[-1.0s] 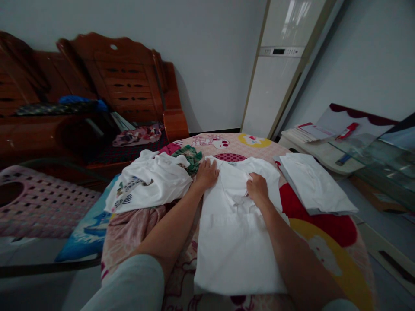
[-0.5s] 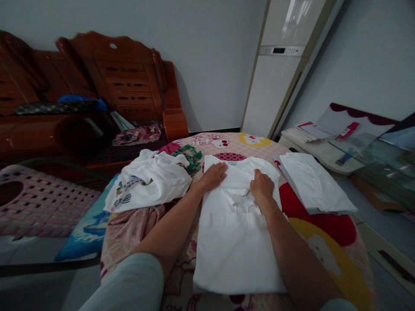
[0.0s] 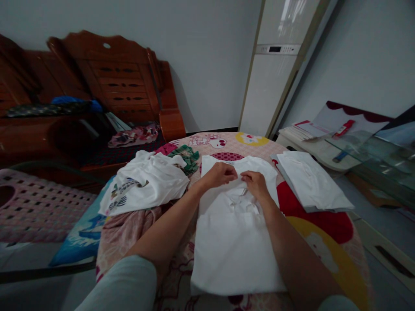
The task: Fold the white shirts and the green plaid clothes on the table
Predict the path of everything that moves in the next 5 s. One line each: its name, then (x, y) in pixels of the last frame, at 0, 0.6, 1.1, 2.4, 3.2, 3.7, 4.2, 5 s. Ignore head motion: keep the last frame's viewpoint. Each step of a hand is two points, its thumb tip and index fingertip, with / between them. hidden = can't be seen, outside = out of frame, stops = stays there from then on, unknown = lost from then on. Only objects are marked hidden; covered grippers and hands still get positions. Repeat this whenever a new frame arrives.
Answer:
left hand: (233, 179)/(234, 180) (233, 202)/(236, 203) (240, 193)/(238, 196) (249, 179)/(253, 177) (223, 174)/(226, 171) (219, 173)/(221, 173) stops
right hand: (245, 177)/(239, 175) (245, 177)/(239, 176) (246, 177)/(239, 176) (260, 163)/(260, 172) (272, 166)/(270, 165) (266, 172)/(263, 170) (264, 160)/(259, 157) (252, 156)/(248, 157)

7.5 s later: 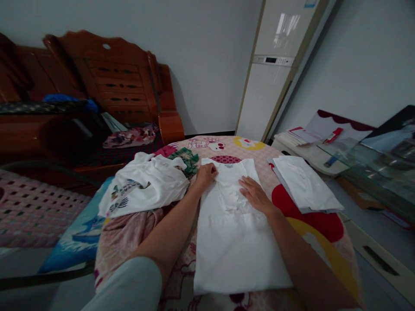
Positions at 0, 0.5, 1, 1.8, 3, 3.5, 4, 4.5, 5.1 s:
left hand: (215, 173)/(216, 172) (229, 193)/(238, 192) (234, 201)/(240, 200) (227, 187)/(234, 178) (238, 203)/(246, 206) (240, 203)/(246, 205) (238, 201)/(244, 203) (244, 206)/(245, 209) (239, 203)/(242, 205)
right hand: (241, 189)/(238, 181) (243, 189)/(237, 182) (242, 189)/(237, 182) (234, 201)/(236, 181) (246, 184)/(240, 184) (247, 183)/(240, 183) (246, 183)/(241, 182) (245, 187)/(240, 185) (242, 191)/(240, 185)

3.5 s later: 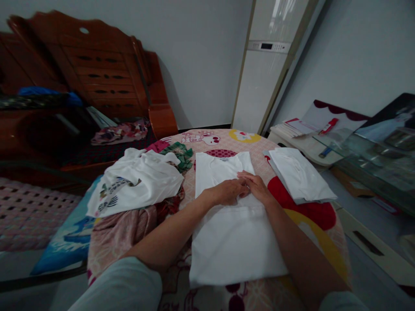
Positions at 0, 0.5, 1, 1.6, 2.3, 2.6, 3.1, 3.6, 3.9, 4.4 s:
plain white shirt: (232, 218) (232, 218) (232, 218) (232, 218) (234, 218) (234, 217) (234, 216) (235, 215) (241, 210) (229, 192)
left hand: (235, 196)/(241, 198) (234, 195)/(239, 196) (239, 200)/(240, 202) (234, 197)/(237, 198) (228, 183)/(226, 184) (228, 187)/(226, 188) (219, 209)/(218, 207) (216, 219)/(216, 214) (216, 192)/(216, 192) (205, 163)/(206, 162)
right hand: (242, 176)/(236, 177) (241, 177)/(236, 175) (240, 181)/(235, 179) (237, 184)/(235, 178) (242, 181)/(238, 178) (248, 209)/(248, 206) (251, 216)/(255, 211) (265, 215)/(266, 214) (274, 191)/(272, 190) (242, 160)/(239, 159)

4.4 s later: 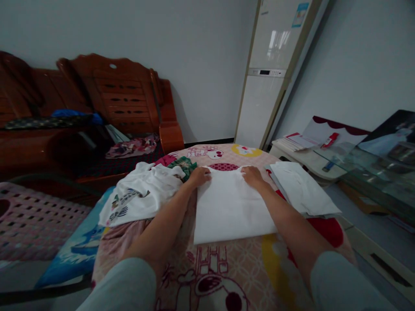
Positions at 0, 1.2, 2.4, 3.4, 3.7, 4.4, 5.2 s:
left hand: (208, 176)/(210, 175) (214, 196)/(216, 186) (213, 240)/(212, 207) (202, 224)/(206, 214) (204, 223)/(215, 208) (200, 189)/(200, 184) (208, 172)/(206, 170)
right hand: (245, 173)/(241, 172) (248, 197)/(244, 191) (273, 225)/(268, 209) (274, 220)/(271, 213) (277, 217)/(271, 209) (267, 214)/(262, 212) (246, 172)/(250, 169)

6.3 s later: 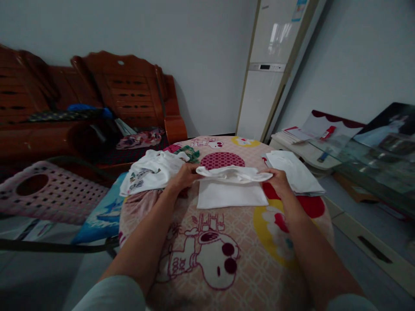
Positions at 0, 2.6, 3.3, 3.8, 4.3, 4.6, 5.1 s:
left hand: (206, 177)/(207, 176) (225, 186)/(227, 176) (225, 187)/(230, 179) (217, 178)/(219, 171) (206, 174)/(207, 169) (203, 175)/(200, 174) (204, 177)/(199, 180)
right hand: (260, 176)/(260, 175) (211, 248)/(190, 239) (239, 181)/(235, 176) (240, 181)/(236, 176) (249, 177)/(246, 172) (256, 177)/(255, 179) (254, 178)/(255, 177)

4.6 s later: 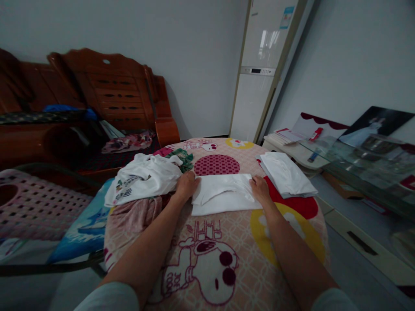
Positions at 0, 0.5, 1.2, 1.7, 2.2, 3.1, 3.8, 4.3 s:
plain white shirt: (224, 194) (225, 194) (226, 193) (226, 193) (226, 193) (268, 168) (287, 174) (286, 174)
left hand: (197, 178)/(194, 178) (199, 181)/(193, 184) (197, 180)/(195, 181) (200, 182)/(198, 182) (200, 182)/(198, 186) (246, 142)/(246, 142) (273, 167)/(273, 157) (235, 189)/(240, 184)
right hand: (251, 179)/(250, 181) (249, 180)/(250, 179) (249, 180)/(247, 175) (248, 180)/(248, 176) (250, 174)/(249, 178) (286, 176)/(284, 180) unknown

